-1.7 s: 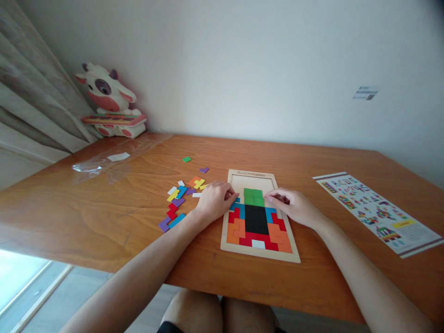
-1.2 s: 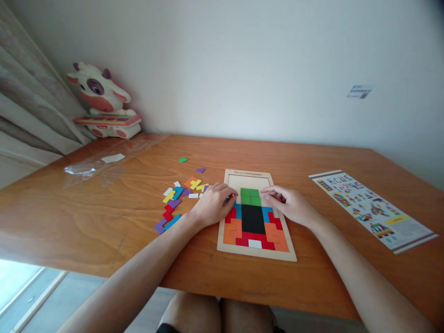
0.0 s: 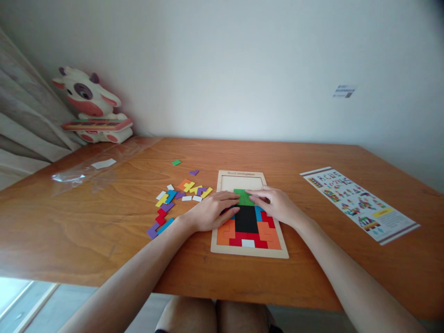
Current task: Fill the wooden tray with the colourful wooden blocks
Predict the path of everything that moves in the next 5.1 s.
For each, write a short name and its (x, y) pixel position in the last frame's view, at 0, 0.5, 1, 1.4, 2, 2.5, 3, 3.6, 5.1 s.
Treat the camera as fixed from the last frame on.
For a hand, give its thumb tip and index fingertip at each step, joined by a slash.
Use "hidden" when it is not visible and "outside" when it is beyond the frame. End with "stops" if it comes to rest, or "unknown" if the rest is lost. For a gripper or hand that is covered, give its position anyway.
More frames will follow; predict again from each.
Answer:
orange U-shaped block: (184, 184) (184, 184) (184, 184) (184, 184) (191, 182) (192, 184) (194, 174) (239, 178) (240, 181)
yellow cross-shaped block: (189, 186) (189, 186) (189, 186) (189, 186) (195, 188) (197, 188) (198, 179) (244, 187) (243, 186)
left hand: (237, 211)/(243, 206) (195, 180)/(196, 176) (189, 190)/(185, 184) (191, 190)/(185, 186) (192, 193)/(183, 190) (194, 191)/(187, 189) (200, 182)/(194, 177) (242, 191)/(236, 181) (242, 200)/(246, 196)
right hand: (251, 197)/(245, 192) (253, 193)/(248, 185) (254, 193)/(248, 186) (253, 194)/(249, 188) (253, 194)/(249, 189) (253, 194)/(250, 189) (255, 191)/(251, 188) (245, 177)/(243, 177) (244, 180)/(240, 180)

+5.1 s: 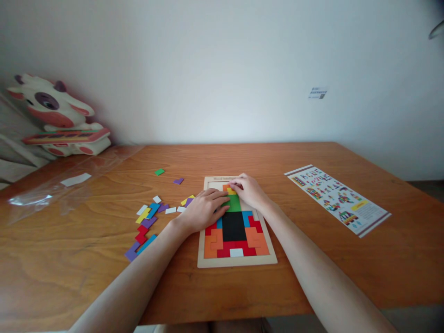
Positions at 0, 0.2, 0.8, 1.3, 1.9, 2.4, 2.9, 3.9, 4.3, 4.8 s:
blue L-shaped block: (153, 210) (153, 210) (153, 210) (153, 210) (153, 210) (153, 210) (153, 210) (153, 210) (152, 221) (149, 217)
left hand: (229, 208)/(233, 203) (228, 208)/(232, 203) (227, 207)/(229, 203) (223, 207)/(226, 203) (223, 207)/(226, 205) (223, 207)/(227, 206) (223, 207)/(227, 206) (162, 210)/(155, 206) (156, 215)/(154, 207) (158, 209)/(158, 204)
right hand: (231, 185)/(227, 186) (230, 188)/(224, 188) (232, 188)/(226, 186) (241, 196)/(227, 185) (240, 198)/(227, 191) (235, 195)/(226, 190) (233, 195)/(227, 195) (234, 193)/(226, 186) stops

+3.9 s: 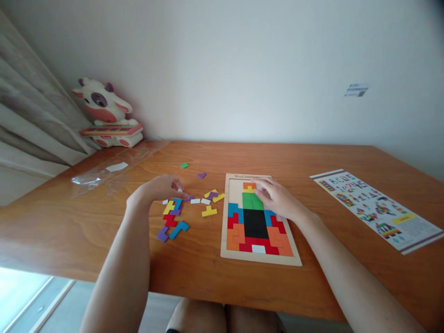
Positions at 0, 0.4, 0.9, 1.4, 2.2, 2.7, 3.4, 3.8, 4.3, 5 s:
blue L-shaped block: (178, 203) (179, 207) (176, 204) (181, 196) (242, 191) (264, 186) (276, 177) (277, 191) (273, 205) (273, 210)
left hand: (188, 199)/(181, 195) (182, 203)/(180, 196) (183, 198)/(183, 193) (181, 188)/(185, 185) (241, 184)/(234, 183) (234, 186)/(236, 185) (234, 198)/(239, 199) (236, 191)/(239, 189) (235, 197)/(239, 191) (234, 197)/(239, 192)
right hand: (256, 190)/(248, 183) (255, 191)/(249, 182) (255, 191)/(249, 181) (255, 191)/(250, 183) (243, 191)/(241, 190) (261, 186)/(261, 181) (279, 180)/(277, 180) (276, 186)/(274, 180) (273, 206)/(270, 204) (272, 211)/(269, 209)

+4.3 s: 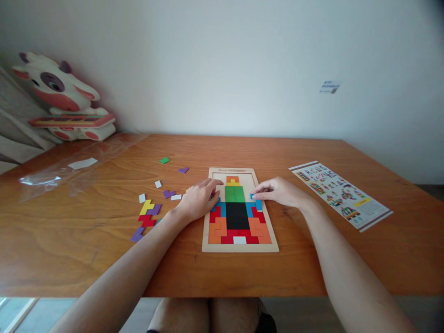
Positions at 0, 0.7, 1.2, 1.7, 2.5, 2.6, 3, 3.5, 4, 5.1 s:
small purple L-shaped block: (169, 193) (169, 193) (169, 193) (169, 193) (169, 193) (169, 193) (168, 194) (169, 194) (195, 171) (237, 184)
left hand: (218, 191)/(222, 185) (217, 191)/(222, 187) (220, 195)/(222, 190) (176, 183)/(171, 187) (158, 200)/(161, 196) (160, 198)/(166, 192) (167, 198)/(167, 197) (169, 199)/(170, 196) (196, 174)/(195, 174) (217, 186)/(220, 180)
right hand: (254, 198)/(252, 197) (254, 203)/(251, 201) (244, 200)/(250, 200) (247, 193)/(249, 198) (247, 190)/(251, 196) (248, 190)/(251, 196) (247, 190)/(251, 195) (247, 190)/(250, 195) (249, 186)/(251, 192) (239, 183)/(235, 179)

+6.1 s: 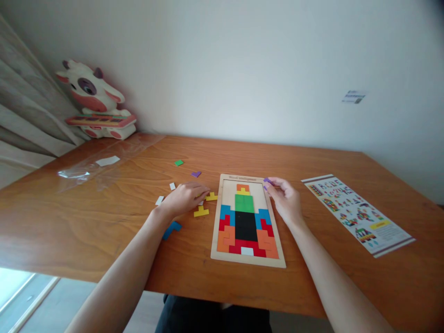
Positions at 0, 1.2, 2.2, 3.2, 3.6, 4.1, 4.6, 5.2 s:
small purple L-shaped block: (267, 181) (269, 184) (261, 186) (255, 184) (258, 185) (260, 186) (258, 187) (257, 189)
yellow T-shaped block: (212, 197) (211, 195) (223, 189) (234, 198) (234, 203) stops
yellow T-shaped block: (203, 197) (203, 197) (203, 197) (203, 197) (203, 197) (203, 195) (203, 193) (219, 189)
left hand: (206, 194)/(210, 195) (213, 200)/(215, 192) (229, 181)/(222, 177) (234, 196)/(233, 195) (232, 198)/(234, 197) (217, 189)/(221, 187) (202, 198)/(200, 192) (223, 195)/(219, 194)
right hand: (266, 184)/(267, 180) (269, 187)/(268, 185) (260, 188)/(260, 185) (257, 183)/(255, 182) (260, 186)/(253, 181) (262, 186)/(259, 184) (260, 186)/(258, 185) (258, 184)/(257, 184)

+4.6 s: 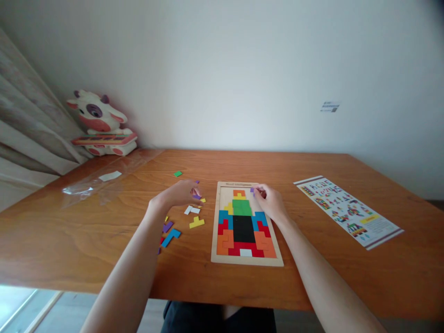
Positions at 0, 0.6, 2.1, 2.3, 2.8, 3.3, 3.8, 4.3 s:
yellow T-shaped block: (201, 199) (216, 193) (258, 204) (256, 207) stops
left hand: (201, 204)/(199, 199) (220, 199)/(216, 200) (229, 191)/(228, 190) (229, 192)/(228, 192) (225, 195)/(230, 195) (236, 200)/(237, 199) (239, 208)/(239, 203) (234, 201)/(235, 201)
right hand: (255, 190)/(253, 189) (252, 187)/(252, 188) (256, 198)/(253, 195) (252, 203)/(250, 198) (252, 207)/(248, 200) (250, 207)/(247, 201) (251, 207)/(248, 198) (248, 213)/(248, 199)

